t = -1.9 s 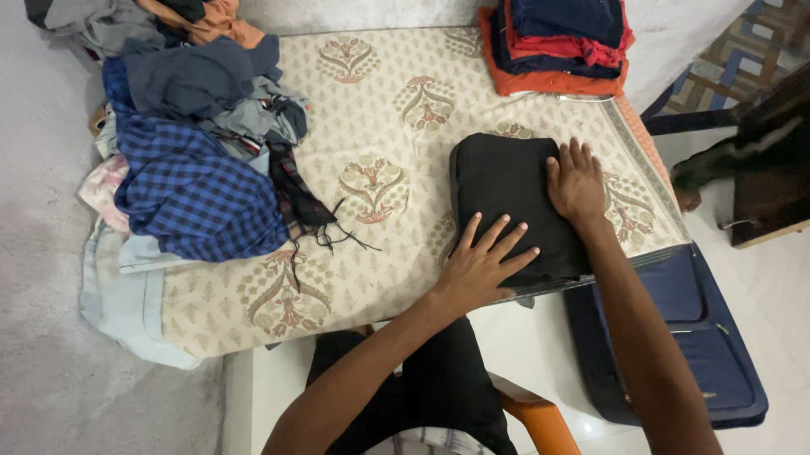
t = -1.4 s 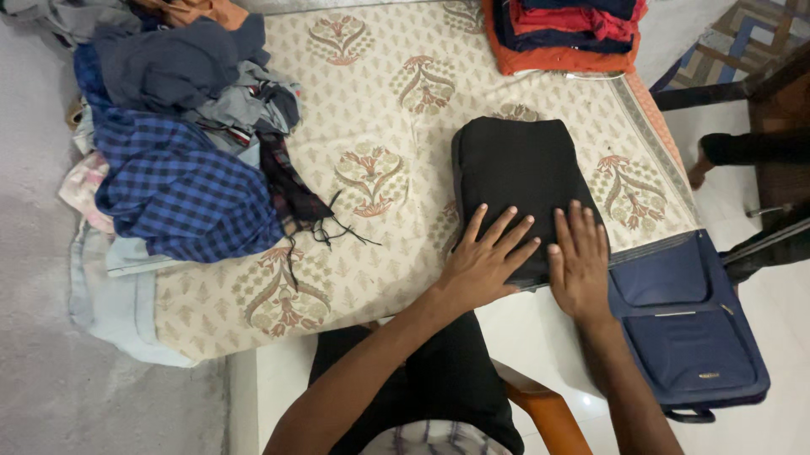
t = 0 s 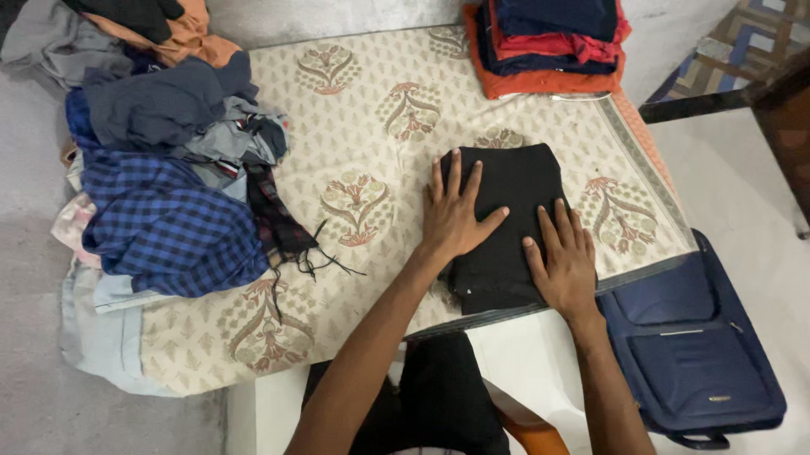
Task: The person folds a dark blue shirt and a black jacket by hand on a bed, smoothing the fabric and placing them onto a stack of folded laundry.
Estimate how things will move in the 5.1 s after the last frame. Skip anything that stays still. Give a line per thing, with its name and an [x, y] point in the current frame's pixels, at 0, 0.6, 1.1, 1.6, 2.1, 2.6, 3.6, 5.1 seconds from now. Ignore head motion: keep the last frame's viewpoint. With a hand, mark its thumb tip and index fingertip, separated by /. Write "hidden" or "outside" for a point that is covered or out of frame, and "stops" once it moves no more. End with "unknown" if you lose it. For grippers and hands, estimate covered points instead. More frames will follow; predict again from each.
folded black garment: [504, 227] [504, 227] [522, 229] [528, 234] [567, 235] [509, 278] [518, 299] [504, 244]
left hand: [506, 215]/[477, 162] [496, 219]/[476, 177] [491, 226]/[475, 228] [504, 240]/[491, 226] [543, 226]/[532, 205] [466, 280]/[468, 255] [427, 296]/[440, 277] [431, 216]/[442, 202]
right hand: [528, 241]/[543, 209] [538, 244]/[553, 212] [557, 270]/[578, 239] [561, 308]/[576, 281] [527, 329]/[525, 307] [587, 294]/[547, 262] [536, 335]/[520, 306] [585, 246]/[568, 235]

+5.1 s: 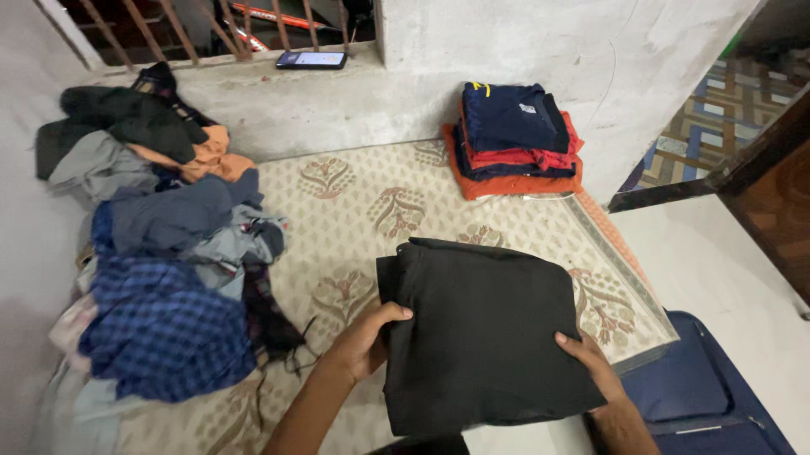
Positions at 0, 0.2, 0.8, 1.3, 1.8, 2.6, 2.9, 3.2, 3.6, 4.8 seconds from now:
folded black garment: [483, 335] [491, 291] [529, 109] [517, 107] [504, 117] stops
left hand: [408, 311]/[421, 296] [418, 267]/[428, 255] [471, 97]/[475, 88] [482, 99]/[453, 75] [516, 118]/[494, 83] [477, 162]/[468, 135] [414, 227]/[410, 199] [359, 260]/[348, 228] [332, 275]/[336, 262] [212, 237]/[201, 224]
right hand: [564, 335]/[550, 324] [563, 296]/[551, 286] [596, 107]/[586, 105] [576, 100]/[588, 94] [529, 114]/[523, 97] [533, 112]/[545, 100] [504, 167]/[526, 146] [407, 227]/[422, 200] [349, 299]/[342, 264] [342, 310]/[334, 272]

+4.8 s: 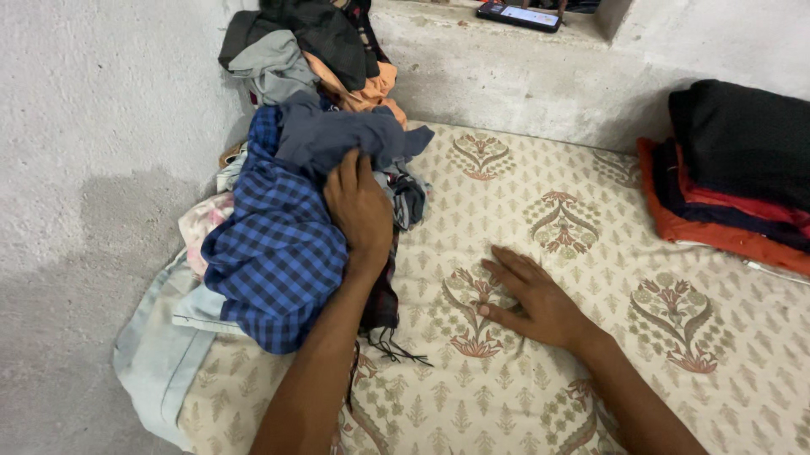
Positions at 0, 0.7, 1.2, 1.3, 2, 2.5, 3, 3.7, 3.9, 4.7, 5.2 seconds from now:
dark blue-grey shirt: [342, 136] [457, 205] [483, 225] [486, 222] [541, 217] [538, 230] [510, 233] [528, 243] [531, 244] [532, 253] [547, 255]
left hand: [369, 174]/[364, 155] [507, 256]/[520, 250] [540, 307]/[545, 293] [539, 302]/[543, 285] [494, 230]/[478, 194] [487, 233]/[486, 215] [447, 205]/[441, 184] [550, 312]/[536, 257] [546, 315]/[535, 267] [497, 259]/[512, 202] [489, 234]/[463, 230]
right hand: [484, 311]/[484, 261] [500, 295]/[515, 252] [534, 275]/[530, 264] [538, 272]/[535, 261] [598, 234]/[600, 216] [595, 239]/[586, 223] [569, 239]/[581, 221] [580, 256]/[572, 229] [598, 248]/[569, 232] [580, 254]/[567, 258] [630, 233]/[598, 222]

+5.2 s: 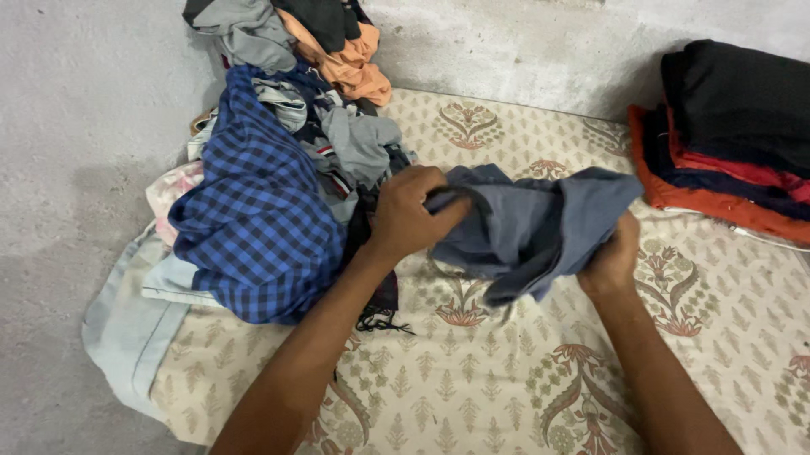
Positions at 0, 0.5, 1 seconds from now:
dark blue-grey shirt: [532, 227] [526, 230] [510, 231]
left hand: [470, 204]/[443, 199] [457, 176]/[423, 198] [484, 189]/[448, 204]
right hand: [614, 200]/[582, 191] [625, 214]/[625, 209] [524, 235]/[537, 194]

